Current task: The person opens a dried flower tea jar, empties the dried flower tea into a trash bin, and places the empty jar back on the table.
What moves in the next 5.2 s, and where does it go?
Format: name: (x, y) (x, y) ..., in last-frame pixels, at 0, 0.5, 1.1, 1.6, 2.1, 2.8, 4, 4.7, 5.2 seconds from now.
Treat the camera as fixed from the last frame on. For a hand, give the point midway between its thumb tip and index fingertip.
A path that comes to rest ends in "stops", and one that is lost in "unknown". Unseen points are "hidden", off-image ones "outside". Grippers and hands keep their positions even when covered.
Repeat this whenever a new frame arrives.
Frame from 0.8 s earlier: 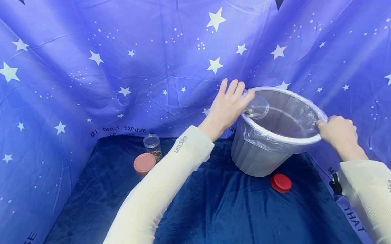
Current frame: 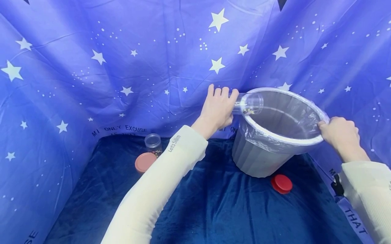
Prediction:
clear plastic jar without lid: (247, 104) (247, 103) (253, 105) (258, 107) (259, 107) (258, 107) (250, 106) (240, 102) (232, 103)
left hand: (238, 103) (240, 101) (249, 93) (259, 94) (264, 94) (258, 96) (241, 106) (236, 106) (231, 108)

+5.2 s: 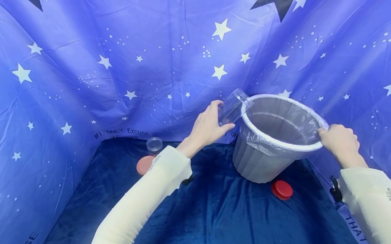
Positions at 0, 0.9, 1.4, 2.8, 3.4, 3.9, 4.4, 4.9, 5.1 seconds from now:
clear plastic jar without lid: (234, 108) (217, 114) (208, 113) (190, 133) (190, 144) (189, 150) (189, 152) (190, 154) (189, 155)
left hand: (233, 113) (220, 120) (212, 118) (196, 138) (195, 147) (193, 154) (193, 156) (194, 158) (193, 159)

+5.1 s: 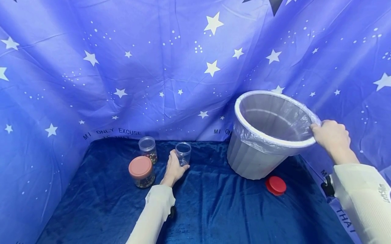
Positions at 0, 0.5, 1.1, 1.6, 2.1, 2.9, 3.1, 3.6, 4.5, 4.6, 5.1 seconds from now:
left hand: (187, 158) (186, 159) (186, 160) (186, 162) (186, 162) (184, 160) (183, 160) (183, 154) (180, 147) (180, 147) (173, 144)
right hand: (324, 126) (324, 126) (324, 125) (325, 121) (329, 118) unknown

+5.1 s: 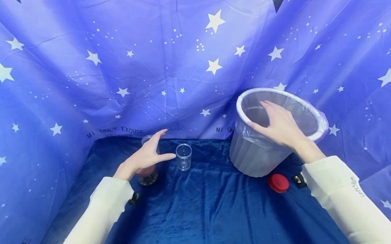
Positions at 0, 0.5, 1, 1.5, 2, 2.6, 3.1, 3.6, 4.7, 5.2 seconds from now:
flower tea jar with pink lid: (146, 173) (146, 173) (146, 173) (146, 173) (146, 173) (146, 173) (146, 173) (144, 169) (150, 168) (154, 169)
right hand: (260, 112) (241, 121) (226, 139) (223, 149) (225, 153) (225, 157) (226, 157) (222, 160) (219, 167) (222, 161)

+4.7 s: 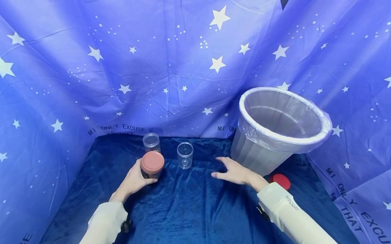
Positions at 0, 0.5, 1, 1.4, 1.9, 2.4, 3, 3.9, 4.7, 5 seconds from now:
flower tea jar with pink lid: (152, 167) (155, 167) (156, 167) (156, 165) (169, 164) (179, 162) (192, 162) (199, 166) (204, 169) (204, 172)
left hand: (156, 169) (159, 169) (158, 169) (159, 167) (172, 166) (182, 163) (192, 165) (201, 169) (205, 171) (206, 174)
right hand: (221, 166) (224, 161) (225, 160) (223, 161) (212, 159) (206, 153) (202, 155) (204, 158) (210, 157) (211, 159)

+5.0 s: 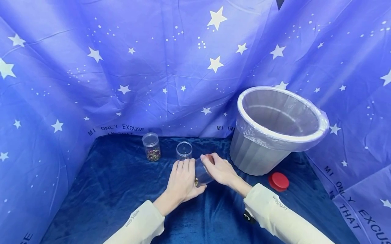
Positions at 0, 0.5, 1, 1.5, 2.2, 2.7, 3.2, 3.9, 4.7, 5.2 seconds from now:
right hand: (210, 158) (209, 161) (207, 163) (204, 158) (208, 158) (206, 160) (205, 164) (206, 168) (209, 158) (208, 159)

